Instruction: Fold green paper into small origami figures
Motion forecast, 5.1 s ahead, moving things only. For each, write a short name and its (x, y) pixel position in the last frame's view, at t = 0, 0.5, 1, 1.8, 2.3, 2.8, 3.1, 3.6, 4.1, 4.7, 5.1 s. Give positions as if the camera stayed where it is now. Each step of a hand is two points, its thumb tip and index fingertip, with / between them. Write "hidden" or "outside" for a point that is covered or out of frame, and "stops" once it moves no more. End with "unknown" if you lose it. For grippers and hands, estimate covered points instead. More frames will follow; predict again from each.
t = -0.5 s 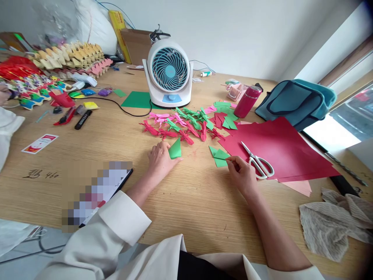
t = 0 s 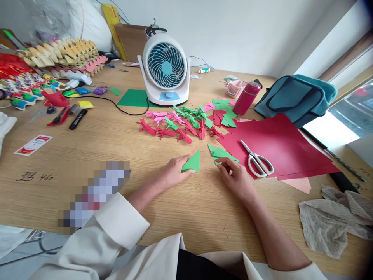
folded green paper triangle: (193, 163) (204, 180) (206, 173) (204, 172) (202, 172) (203, 176) (203, 176) (203, 174) (204, 173) (204, 170) (201, 170)
left hand: (192, 168)/(194, 158) (202, 191)/(209, 171) (202, 185)/(207, 159) (195, 175)/(204, 165) (191, 166)/(198, 163) (191, 171)/(201, 168) (190, 170)/(200, 168) (190, 169)/(198, 168) (189, 164)/(195, 164) (193, 167)/(199, 164) (192, 165)/(196, 162)
right hand: (220, 165)/(216, 164) (212, 171)/(209, 168) (219, 162)/(219, 156) (218, 164)/(218, 161) (212, 173)/(215, 160) (215, 168)/(217, 166) (214, 170)/(214, 166) (212, 171)/(214, 168) (215, 168)/(215, 167) (216, 172)/(216, 167) (215, 172)/(215, 168)

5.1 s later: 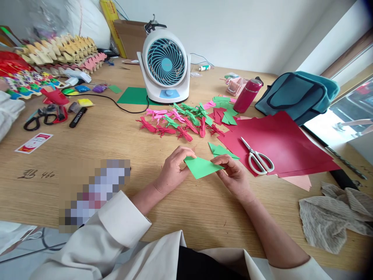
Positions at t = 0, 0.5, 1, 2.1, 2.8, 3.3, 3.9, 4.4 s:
folded green paper triangle: (202, 167) (203, 169) (201, 175) (199, 178) (198, 181) (198, 182) stops
left hand: (192, 163)/(197, 159) (193, 160)/(192, 160) (192, 166)/(198, 161) (188, 172)/(194, 173) (193, 173)/(196, 173) (187, 176)/(197, 175) (197, 183)/(195, 180) (196, 181)/(194, 180)
right hand: (216, 169)/(215, 166) (218, 166)/(219, 164) (212, 169)/(211, 169) (216, 176)/(208, 173) (214, 178)/(207, 177) (213, 179)/(207, 179) (212, 181)/(206, 180) (210, 183)/(207, 182)

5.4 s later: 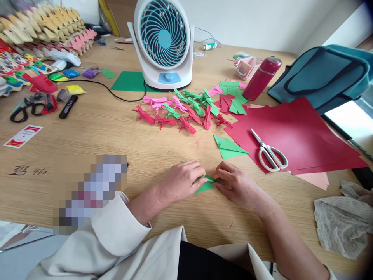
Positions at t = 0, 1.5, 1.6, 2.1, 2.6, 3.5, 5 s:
left hand: (205, 178)/(200, 180) (201, 175)/(198, 178) (201, 174)/(198, 178) (201, 173)/(198, 177) (199, 172)/(197, 175) stops
right hand: (216, 183)/(216, 184) (218, 182)/(217, 185) (217, 182)/(216, 184) (217, 180)/(217, 184) (216, 180)/(218, 184) (227, 184)/(225, 187) (226, 181)/(228, 187)

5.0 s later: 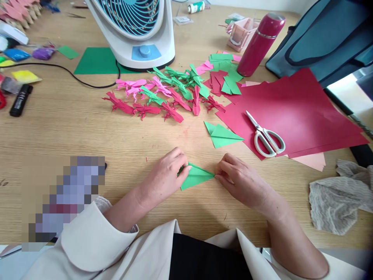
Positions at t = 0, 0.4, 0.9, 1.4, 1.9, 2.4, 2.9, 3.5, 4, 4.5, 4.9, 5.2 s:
right hand: (219, 173)/(221, 179) (224, 176)/(224, 179) (220, 175)/(219, 180) (217, 175)/(220, 181) (217, 175)/(220, 181) (217, 192)/(207, 179) (202, 190)/(200, 171) (202, 196)/(207, 176) (203, 199)/(210, 174) (205, 203)/(211, 177) stops

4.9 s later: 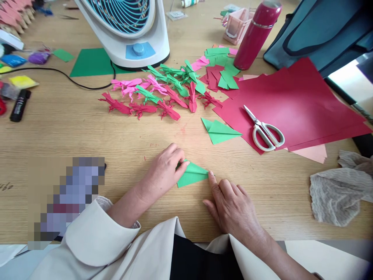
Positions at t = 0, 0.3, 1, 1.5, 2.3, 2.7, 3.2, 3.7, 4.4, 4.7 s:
folded green paper triangle: (192, 174) (192, 174) (194, 174) (184, 164) (184, 165) (184, 164) (184, 164) (184, 164) (188, 171) (188, 172)
left hand: (184, 160)/(182, 166) (183, 161)/(181, 166) (187, 165)/(190, 165) (194, 189)/(204, 176) (195, 190)/(205, 175) (194, 193)/(205, 176) (194, 192)/(205, 175) (196, 196)/(205, 174) (176, 192)/(180, 170) (176, 179)/(180, 169)

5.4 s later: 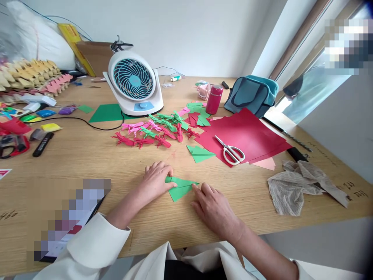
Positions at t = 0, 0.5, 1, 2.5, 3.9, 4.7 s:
folded green paper triangle: (180, 187) (175, 179) (170, 172) (169, 163) (168, 163) (165, 158)
left hand: (174, 183)/(170, 178) (172, 173)/(172, 168) (175, 166)/(172, 169) (175, 166)/(170, 170) (165, 157)/(164, 165) (161, 154)/(157, 164)
right hand: (195, 202)/(193, 187) (181, 176)/(182, 176) (174, 173)/(184, 176) (175, 173)/(182, 178) (179, 174)/(187, 180) (182, 170)/(185, 171)

